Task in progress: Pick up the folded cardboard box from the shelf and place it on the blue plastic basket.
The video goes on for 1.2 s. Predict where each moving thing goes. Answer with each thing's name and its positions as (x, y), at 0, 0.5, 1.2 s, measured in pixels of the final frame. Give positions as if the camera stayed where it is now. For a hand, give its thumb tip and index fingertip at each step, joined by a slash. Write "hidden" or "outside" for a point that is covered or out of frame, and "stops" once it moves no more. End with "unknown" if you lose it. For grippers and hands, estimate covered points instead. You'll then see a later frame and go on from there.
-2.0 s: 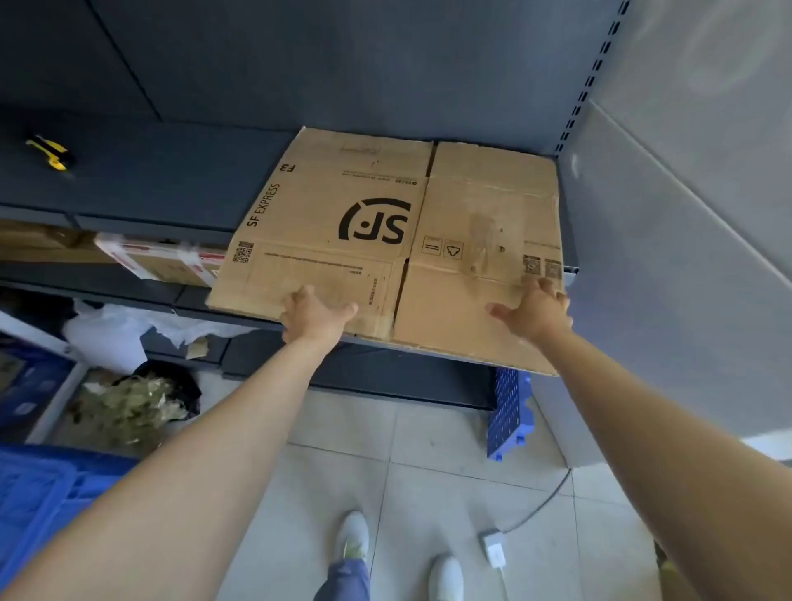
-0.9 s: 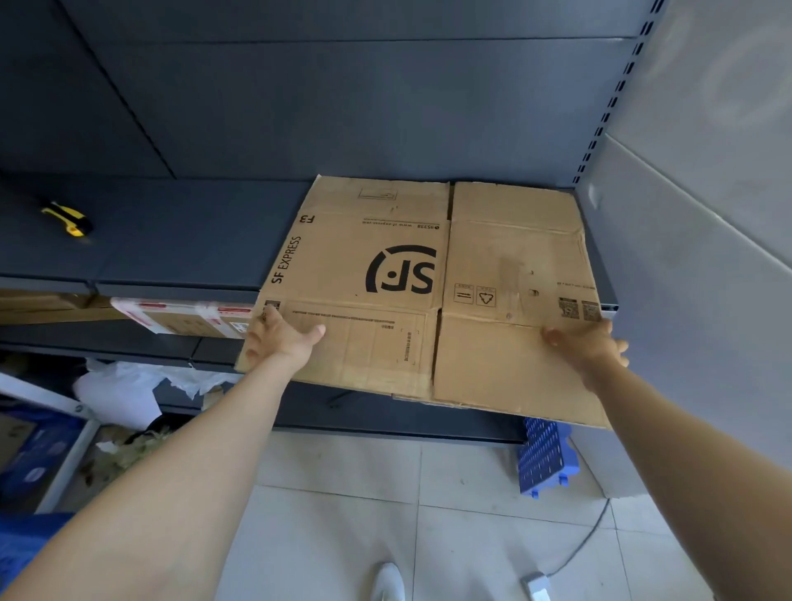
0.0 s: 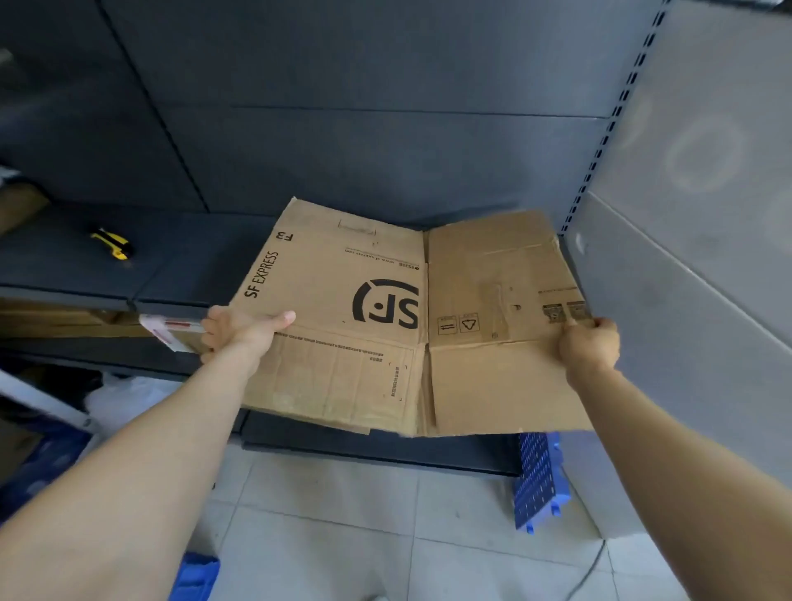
brown SF Express cardboard box: (415, 322) (307, 388) outside
left hand: (295, 310)/(225, 318) (100, 468)/outside unknown
right hand: (569, 319)/(586, 323) (487, 305)/(495, 299) (78, 385)/(119, 355)

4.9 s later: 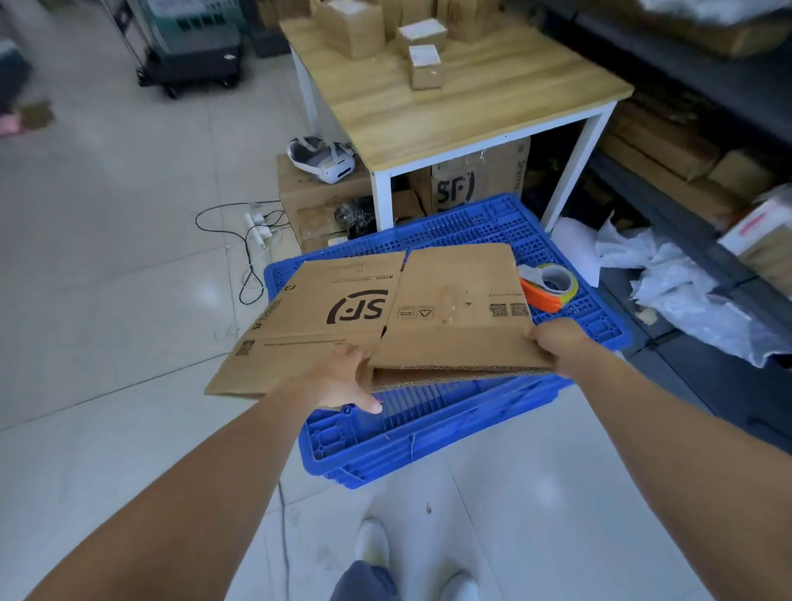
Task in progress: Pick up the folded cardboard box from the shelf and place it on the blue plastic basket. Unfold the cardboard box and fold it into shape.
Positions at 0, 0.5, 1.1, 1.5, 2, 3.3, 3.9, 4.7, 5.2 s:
brown SF Express cardboard box: (396, 317) (382, 260) (367, 268) (372, 249) (388, 236) (396, 240) (400, 254) (419, 238) (419, 240)
left hand: (378, 408)/(367, 350) (293, 263)/(323, 251) (331, 199)/(357, 200) (364, 199)/(355, 184) (372, 180)/(352, 169) (303, 202)/(195, 154) (265, 203)/(249, 166) (316, 177)/(293, 151) (303, 169)/(296, 149)
right hand: (527, 335)/(529, 335) (555, 232)/(537, 248) (455, 203)/(459, 179) (450, 192)/(467, 177) (458, 175)/(463, 169) (442, 155)/(457, 145) (488, 135)/(497, 144) (504, 128)/(517, 126) (499, 134)/(515, 133)

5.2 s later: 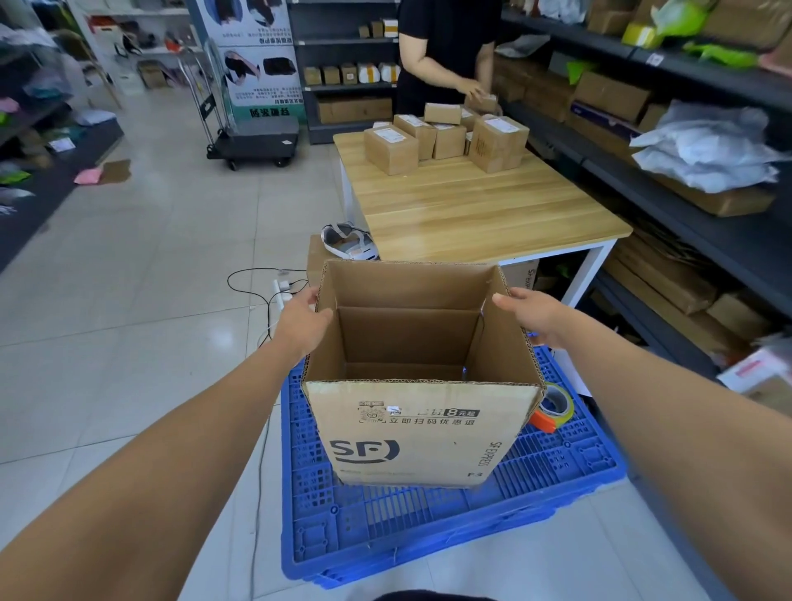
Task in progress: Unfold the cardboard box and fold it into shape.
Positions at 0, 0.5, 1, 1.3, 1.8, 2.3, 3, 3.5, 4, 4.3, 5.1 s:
left hand: (329, 307)/(326, 286) (343, 352)/(328, 289) (360, 365)/(324, 299) (360, 387)/(331, 301) (381, 418)/(377, 334) (388, 385)/(374, 351) (392, 365)/(373, 358) (403, 389)/(393, 360) (383, 381)/(377, 376) (383, 356)/(361, 339) (368, 372)/(373, 339)
right hand: (495, 295)/(511, 288) (510, 313)/(503, 293) (509, 313)/(503, 309) (512, 314)/(509, 308) (493, 317)/(495, 305) (479, 319)/(481, 322) (451, 344)/(459, 356) (472, 268)/(491, 272) (465, 262)/(482, 260) (464, 265)/(481, 267) (468, 340)/(476, 346)

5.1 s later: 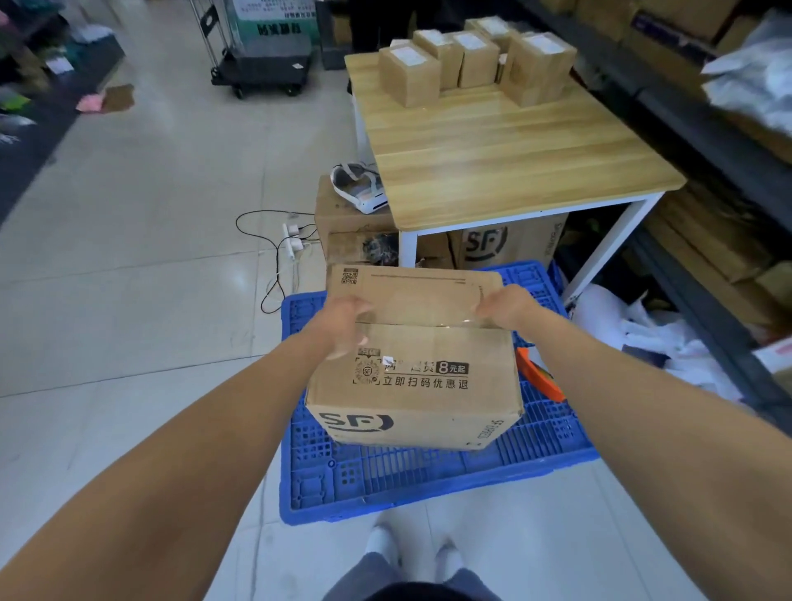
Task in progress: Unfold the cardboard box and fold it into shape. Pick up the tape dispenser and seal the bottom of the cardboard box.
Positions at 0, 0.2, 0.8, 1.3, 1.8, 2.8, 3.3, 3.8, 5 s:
orange tape dispenser: (540, 374) (540, 374) (540, 374) (540, 374) (540, 374) (540, 374) (572, 370) (582, 348) (595, 316)
left hand: (363, 340)/(371, 302) (371, 336)/(380, 309) (406, 334)/(419, 293) (391, 342)/(353, 318) (379, 324)/(341, 306) (569, 285)/(561, 269) (575, 314)/(576, 306) (580, 299)/(586, 292) (554, 280)/(563, 284)
right hand: (478, 309)/(487, 315) (479, 325)/(490, 302) (480, 327)/(512, 300) (469, 319)/(491, 294) (463, 320)/(503, 284) (576, 309)/(580, 311) (548, 385)/(570, 383) (588, 362)/(577, 353) (610, 342)/(578, 310)

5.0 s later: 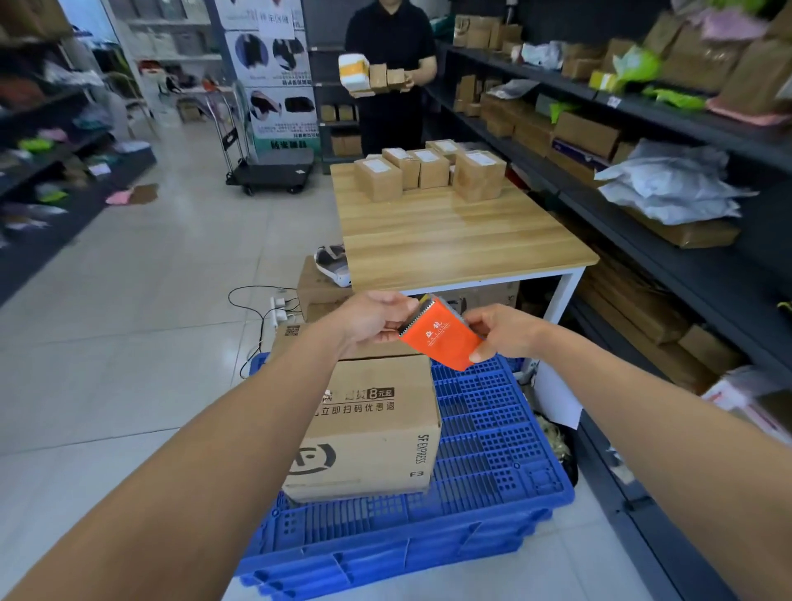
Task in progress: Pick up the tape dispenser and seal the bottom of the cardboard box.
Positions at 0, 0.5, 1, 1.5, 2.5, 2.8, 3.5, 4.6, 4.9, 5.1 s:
brown SF Express cardboard box: (359, 406) (359, 406) (359, 406) (359, 406) (359, 406) (359, 406) (357, 386) (364, 385) (360, 385) (367, 383)
orange tape dispenser: (441, 332) (407, 329) (339, 323) (388, 342) (375, 353) (373, 354) (371, 353) (439, 332) (486, 331) (494, 331)
left hand: (416, 309)/(421, 311) (366, 282)/(379, 311) (278, 332)/(288, 328) (240, 344)/(227, 359) (260, 376)/(236, 397) (274, 385)/(260, 402) (291, 349)/(293, 377) (312, 355)/(296, 365) (308, 356)/(289, 370) (313, 356)/(300, 367)
right hand: (474, 362)/(454, 339) (448, 349)/(420, 329) (326, 311)/(330, 322) (342, 329)/(374, 332) (331, 346)/(364, 342) (327, 350)/(358, 339) (327, 348)/(358, 336) (413, 328)/(441, 334) (466, 326)/(493, 336) (472, 324)/(495, 339)

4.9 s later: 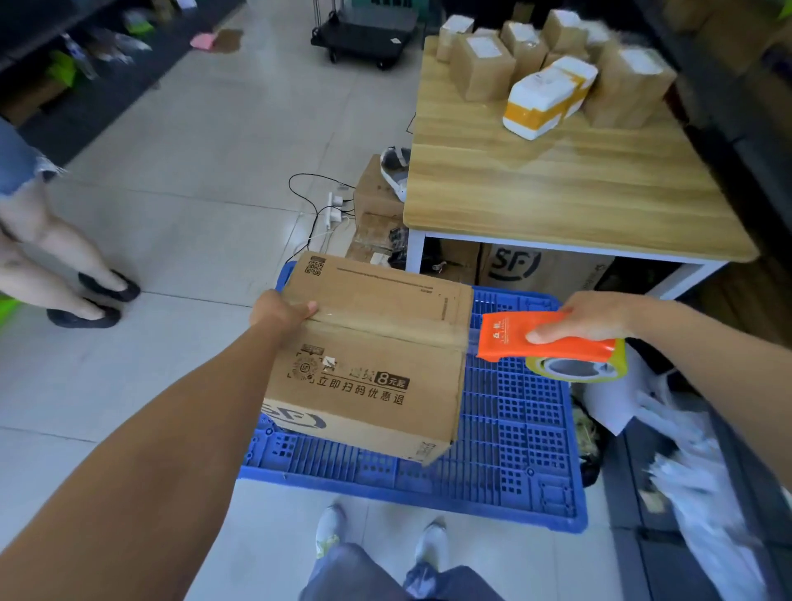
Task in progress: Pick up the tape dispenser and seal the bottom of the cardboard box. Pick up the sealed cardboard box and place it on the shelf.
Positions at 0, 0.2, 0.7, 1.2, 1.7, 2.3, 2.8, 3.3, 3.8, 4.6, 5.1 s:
orange tape dispenser: (552, 343) (565, 349) (577, 364) (565, 385) (536, 379) (523, 374) (520, 372) (502, 398) (483, 417) stops
left hand: (317, 303)/(294, 311) (323, 303)/(303, 315) (322, 305)/(300, 314) (322, 305)/(297, 314) (320, 304)/(297, 284) (478, 347)/(439, 293) (445, 306)/(435, 286) (444, 307)/(440, 288) (375, 289)/(376, 268) (318, 304)/(299, 315) (318, 307)/(295, 315)
right hand: (524, 335)/(559, 352) (533, 340)/(561, 357) (553, 361)/(570, 375) (529, 382)/(558, 372) (497, 374)/(525, 357) (491, 373)/(516, 358) (501, 373)/(508, 361) (496, 397)/(493, 392) (467, 297)/(488, 296) (403, 329)/(486, 332) (405, 332)/(460, 344)

